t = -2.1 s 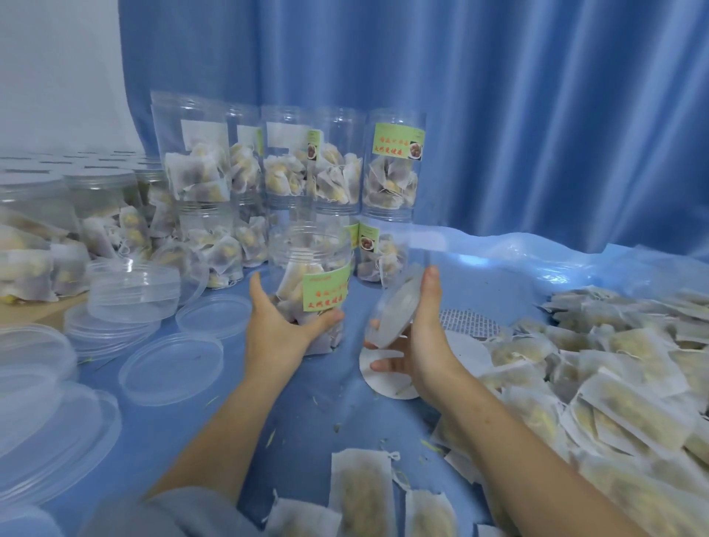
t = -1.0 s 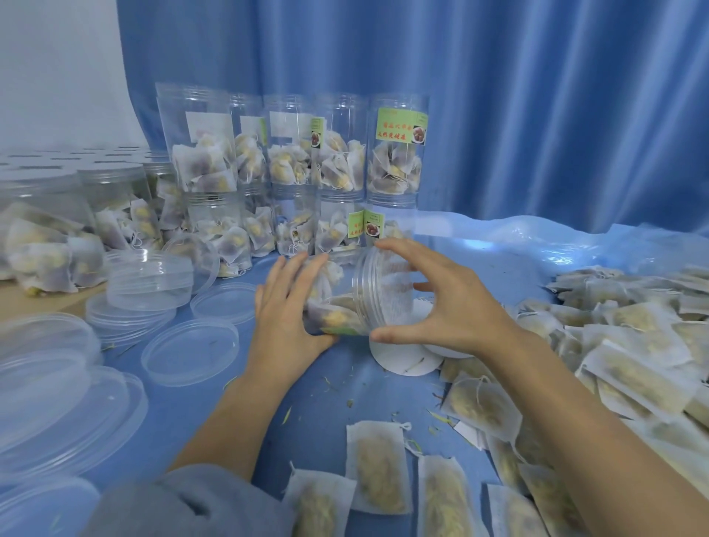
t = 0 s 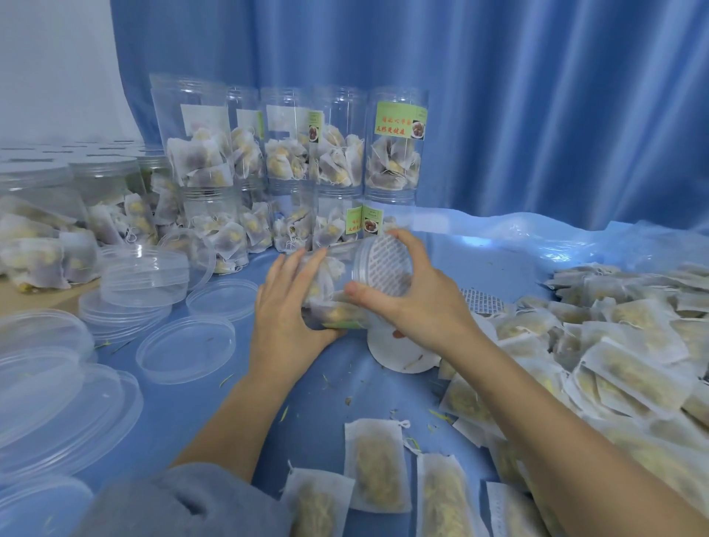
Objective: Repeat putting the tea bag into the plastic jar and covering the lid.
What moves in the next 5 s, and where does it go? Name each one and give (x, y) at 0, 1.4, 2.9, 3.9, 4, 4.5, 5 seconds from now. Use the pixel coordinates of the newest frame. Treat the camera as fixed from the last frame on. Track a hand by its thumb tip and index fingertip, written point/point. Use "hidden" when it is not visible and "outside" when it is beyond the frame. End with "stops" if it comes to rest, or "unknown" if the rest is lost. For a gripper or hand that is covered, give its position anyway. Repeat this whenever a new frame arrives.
clear plastic jar with green label: (341, 288) outside outside stops
clear plastic lid with seal liner: (384, 271) outside outside stops
clear plastic jar of tea bags: (194, 133) (194, 133) (196, 133) (281, 219) (288, 246) (311, 294) (311, 297)
left hand: (350, 320)/(323, 248) outside (228, 123)/(141, 104) (310, 237)/(223, 188) (318, 266)/(225, 227) (338, 368)/(263, 346) (338, 506)/(342, 458)
right hand: (344, 287)/(384, 226) outside (243, 136)/(248, 112) (280, 219)/(310, 183) (290, 255)/(319, 215) (342, 412)/(365, 405) (376, 439)/(373, 416)

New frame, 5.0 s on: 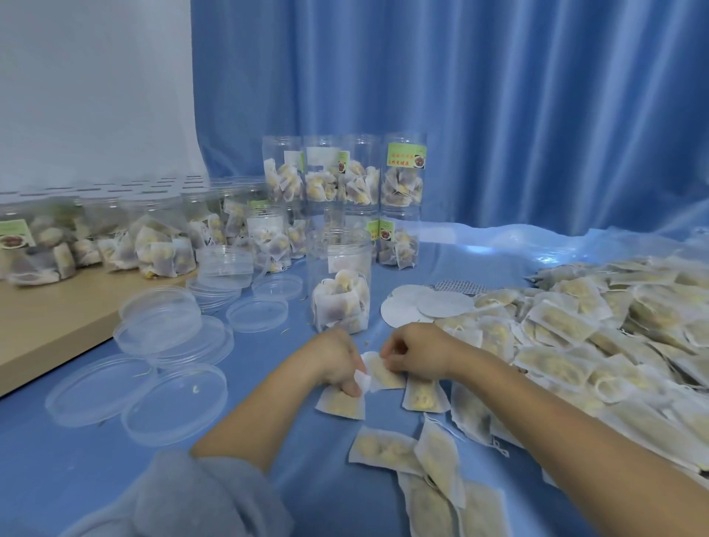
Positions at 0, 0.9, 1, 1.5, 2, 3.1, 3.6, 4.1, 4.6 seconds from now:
clear plastic jar of tea bags: (340, 282) (340, 282) (340, 282) (340, 270) (344, 258) stops
clear plastic lid: (257, 314) (257, 314) (257, 314) (257, 314) (257, 314) (307, 302) (320, 279) (336, 252) (405, 215)
round white seal liner: hidden hidden hidden (415, 303) (412, 296) (368, 269) (310, 303) (338, 248) (406, 213)
white tea bag: (383, 372) (380, 217) (355, 225) hidden hidden hidden hidden hidden hidden
left hand: (358, 392)/(361, 373) (374, 303)/(378, 290) (366, 303)/(372, 293) (358, 298)/(313, 287) (335, 310)/(316, 287) (276, 275)/(283, 301) unknown
right hand: (383, 361)/(382, 352) (390, 213)/(403, 206) (364, 218)/(366, 208) (392, 310)/(388, 296) (399, 300)/(393, 274) (382, 254)/(376, 247) (305, 311)/(312, 276) (351, 220)/(332, 226) (383, 225)/(408, 186)

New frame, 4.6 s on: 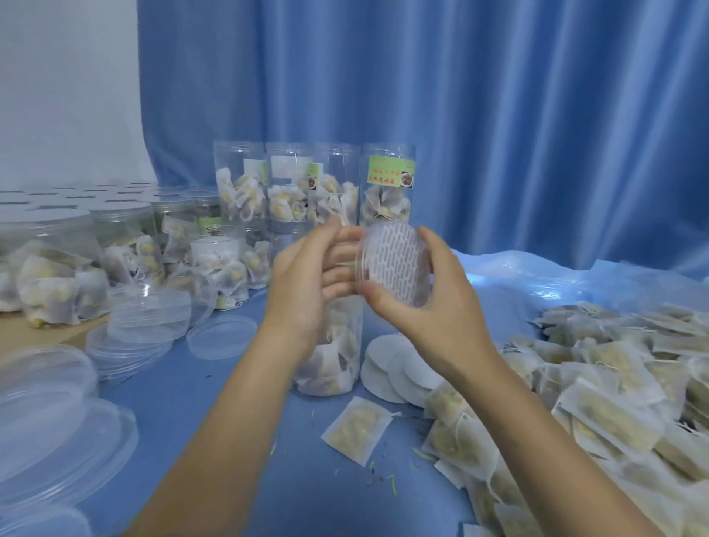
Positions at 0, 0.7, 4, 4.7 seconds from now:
clear plastic jar of tea bags: (331, 343) (322, 323) outside outside
clear plastic lid: (393, 266) (314, 271) outside outside
round white seal liner: (395, 265) (313, 268) outside outside
left hand: (339, 217)/(369, 237) (357, 341)/(298, 290) outside (205, 244)/(189, 199)
right hand: (360, 285)/(399, 222) (295, 273)/(259, 258) outside (190, 221)/(185, 210)

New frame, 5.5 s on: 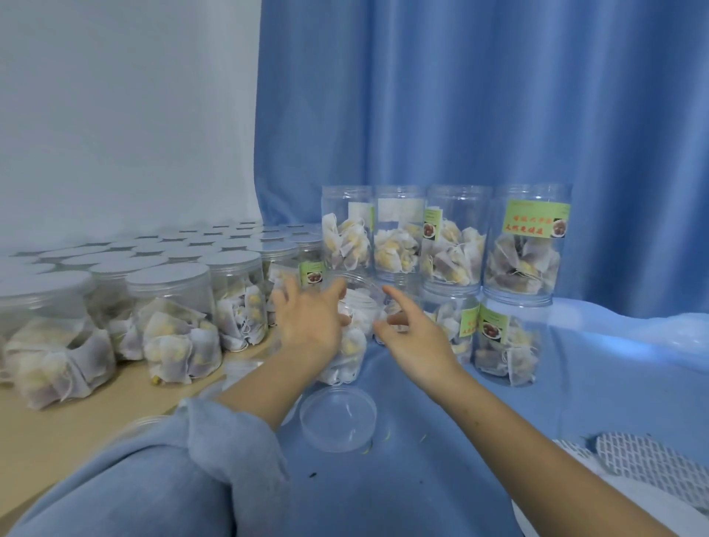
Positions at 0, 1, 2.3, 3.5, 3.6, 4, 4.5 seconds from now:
clear plastic jar of tea bags: (348, 330) (465, 481) (511, 404) stops
clear plastic lid: (338, 419) (338, 419) (338, 419) (433, 444) (431, 437) (467, 419) (565, 373)
round printed seal liner: hidden hidden hidden (474, 457) (454, 464) (490, 448) (608, 402)
left hand: (350, 306)/(335, 294) (453, 455)/(423, 384) (435, 482)/(440, 424) (383, 424)/(424, 427) (379, 422)/(422, 418) (425, 381)/(458, 390) (590, 355)/(618, 354)
right hand: (375, 317)/(379, 281) (480, 484)/(526, 397) (529, 496)/(556, 482) (517, 436)/(499, 439) (507, 445)/(486, 462) (485, 487)/(491, 366) (645, 399)/(574, 357)

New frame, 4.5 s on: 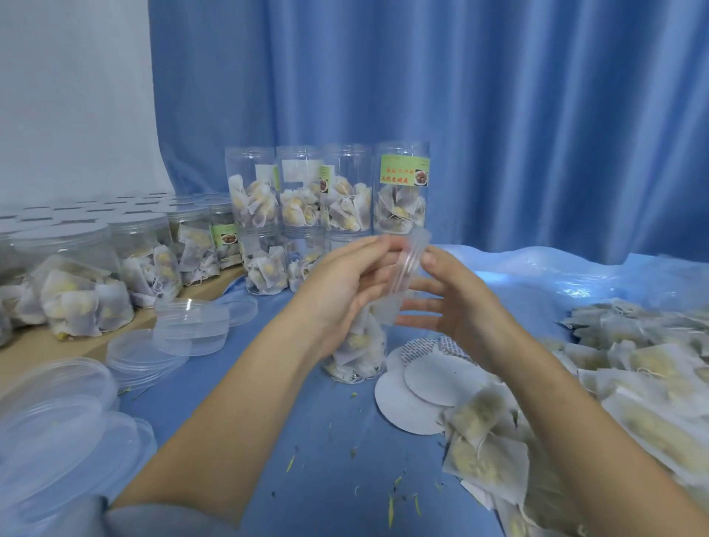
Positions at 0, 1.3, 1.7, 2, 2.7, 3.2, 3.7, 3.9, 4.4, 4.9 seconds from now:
clear plastic jar of tea bags: (357, 345) (345, 318) (347, 327) (344, 328) (364, 329) (365, 303) (137, 265) outside outside outside
clear plastic lid: (403, 276) (386, 304) (394, 317) (391, 320) (397, 318) (361, 242) (115, 176) outside outside outside
round printed seal liner: (403, 276) (383, 304) (391, 317) (386, 321) (395, 317) (361, 237) (75, 161) outside outside outside
left hand: (388, 244)/(410, 244) (365, 361)/(331, 284) (369, 368)/(336, 290) (368, 369)/(333, 289) (378, 367)/(346, 290) (384, 336)/(351, 285) (158, 319)/(141, 232) outside outside outside
right hand: (412, 264)/(393, 255) (374, 327)/(391, 255) (380, 358)/(381, 264) (403, 367)/(356, 285) (370, 344)/(381, 274) (345, 311)/(383, 263) (106, 287)/(181, 234) outside outside outside/(24, 258)

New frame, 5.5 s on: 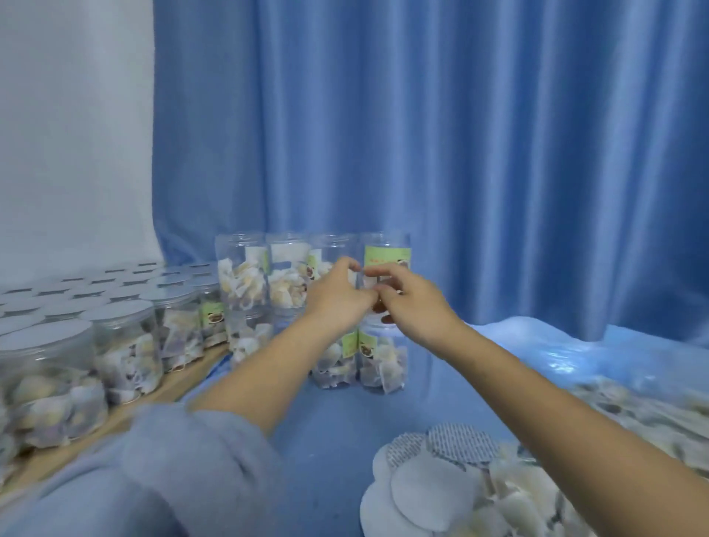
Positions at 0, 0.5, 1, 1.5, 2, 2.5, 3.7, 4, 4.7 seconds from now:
clear plastic jar with green label: (387, 264) (388, 274) (401, 268) (365, 333) (313, 430) (300, 440) (304, 436) (308, 427) (307, 425)
left hand: (379, 290)/(364, 266) (399, 261)/(380, 227) (401, 263)/(391, 244) (357, 324)/(352, 290) (300, 427)/(293, 386) (368, 495)/(360, 473) (298, 457)/(266, 429) (305, 479)/(274, 447) (313, 488)/(288, 476)
right hand: (380, 287)/(360, 275) (414, 255)/(412, 245) (401, 270)/(432, 218) (363, 328)/(382, 284) (314, 432)/(323, 378) (369, 476)/(349, 410) (339, 359)/(338, 348) (341, 391)/(343, 372) (389, 485)/(370, 492)

